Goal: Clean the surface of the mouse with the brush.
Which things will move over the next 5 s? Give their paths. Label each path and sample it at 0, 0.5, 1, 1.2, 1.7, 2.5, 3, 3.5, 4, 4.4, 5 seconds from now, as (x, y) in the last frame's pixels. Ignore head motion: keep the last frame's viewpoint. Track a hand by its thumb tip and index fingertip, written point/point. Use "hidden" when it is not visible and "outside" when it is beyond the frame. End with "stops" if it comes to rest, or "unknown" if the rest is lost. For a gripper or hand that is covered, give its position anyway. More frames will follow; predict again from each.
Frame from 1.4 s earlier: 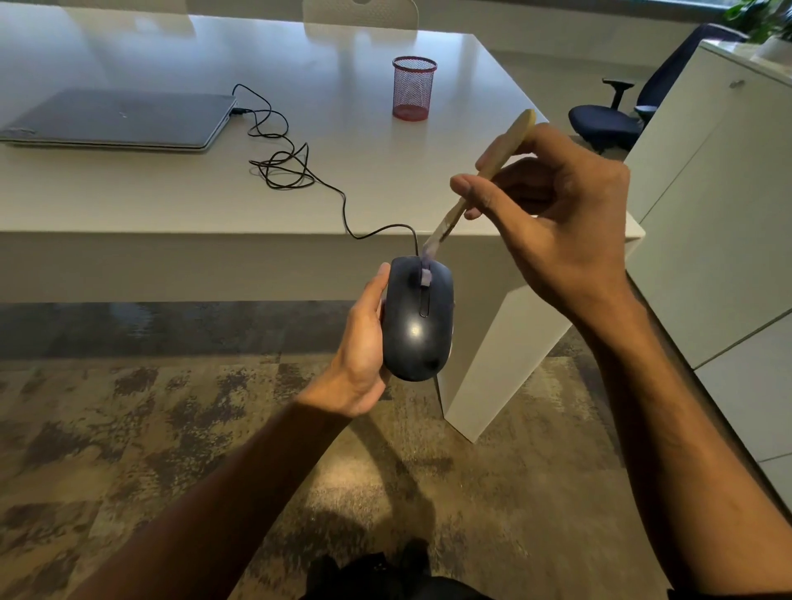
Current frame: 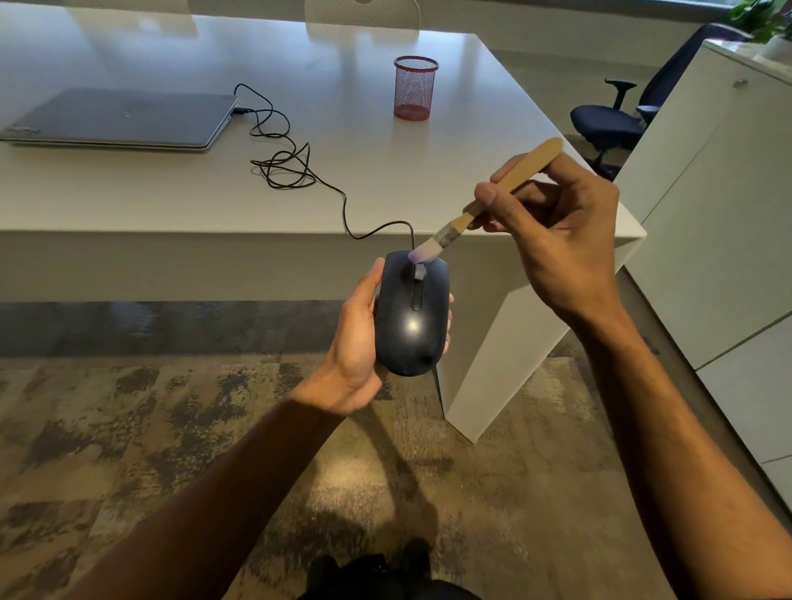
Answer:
wooden-handled brush: (486, 200) (504, 196) (494, 188) (497, 191) (494, 187) (481, 206) (470, 222) (488, 204) (481, 199) (476, 191) (468, 187)
left hand: (383, 265)/(430, 287) (380, 263)/(430, 286) (385, 262)/(435, 281) (381, 258)/(431, 280) (384, 256)/(432, 276) (380, 260)/(419, 274) (378, 260)/(417, 270) (377, 261)/(422, 278) stops
right hand: (483, 186)/(488, 177) (496, 179)/(500, 168) (482, 171)/(500, 167) (487, 173)/(500, 163) (476, 179)/(494, 168) (458, 203)/(477, 188) (454, 209)/(472, 188) (472, 189)/(491, 176) (467, 188)/(479, 172) (471, 173)/(482, 171) (457, 176)/(468, 171)

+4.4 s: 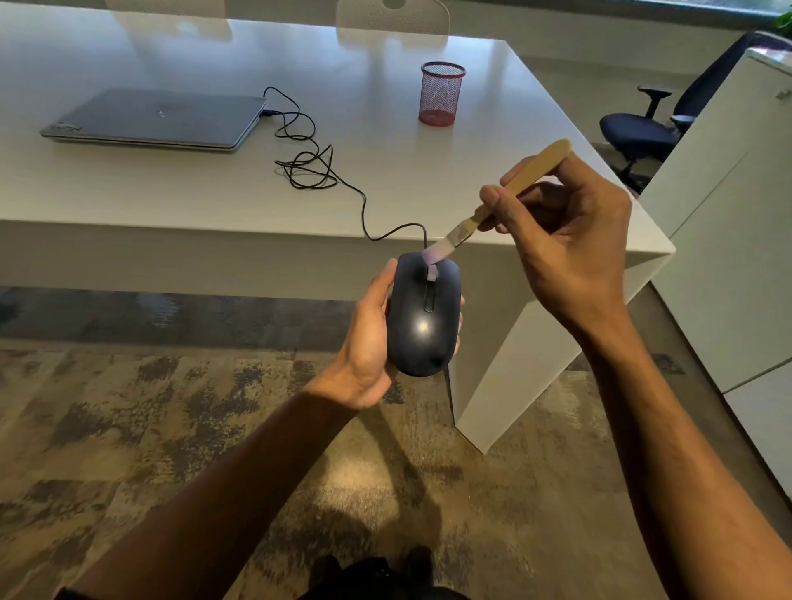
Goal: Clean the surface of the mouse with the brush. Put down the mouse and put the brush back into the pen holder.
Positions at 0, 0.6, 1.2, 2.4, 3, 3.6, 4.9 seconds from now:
black wired mouse: (423, 314) (428, 315) (424, 295) (432, 296) (443, 289) (452, 276) (432, 146)
wooden-handled brush: (497, 202) (489, 197) (471, 264) (531, 209) (515, 195) (573, 181) (543, 91)
left hand: (394, 265)/(438, 282) (402, 265)/(442, 281) (395, 250)/(433, 262) (412, 246)/(468, 278) (422, 238)/(473, 264) (429, 225)/(478, 251) (455, 148)/(437, 134)
right hand: (494, 183)/(504, 182) (479, 186)/(490, 181) (465, 249)/(474, 242) (532, 187)/(541, 181) (517, 180)/(523, 174) (574, 166)/(581, 163) (545, 80)/(548, 73)

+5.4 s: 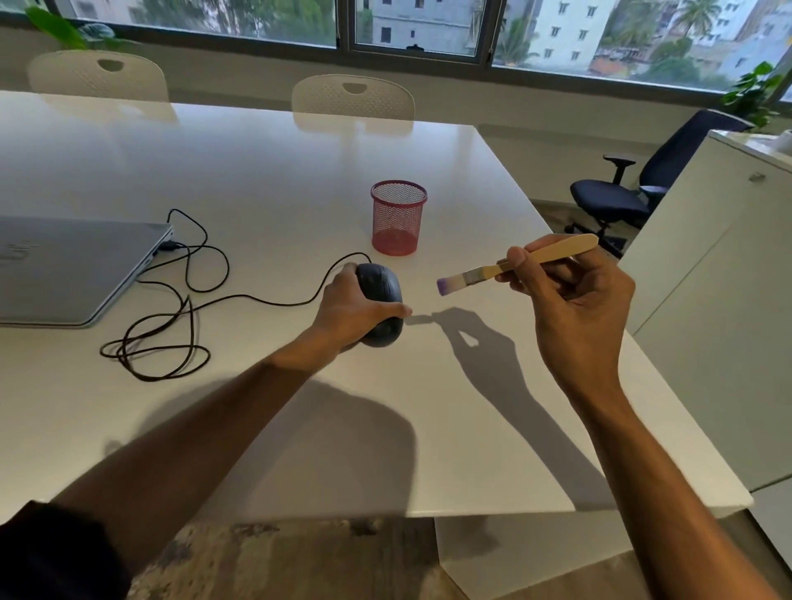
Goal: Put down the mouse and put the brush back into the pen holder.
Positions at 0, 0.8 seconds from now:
wooden-handled brush: (517, 262) (461, 212)
left hand: (412, 308)/(372, 270) (391, 304)/(353, 282)
right hand: (521, 245)/(526, 243) (468, 198)/(465, 202)

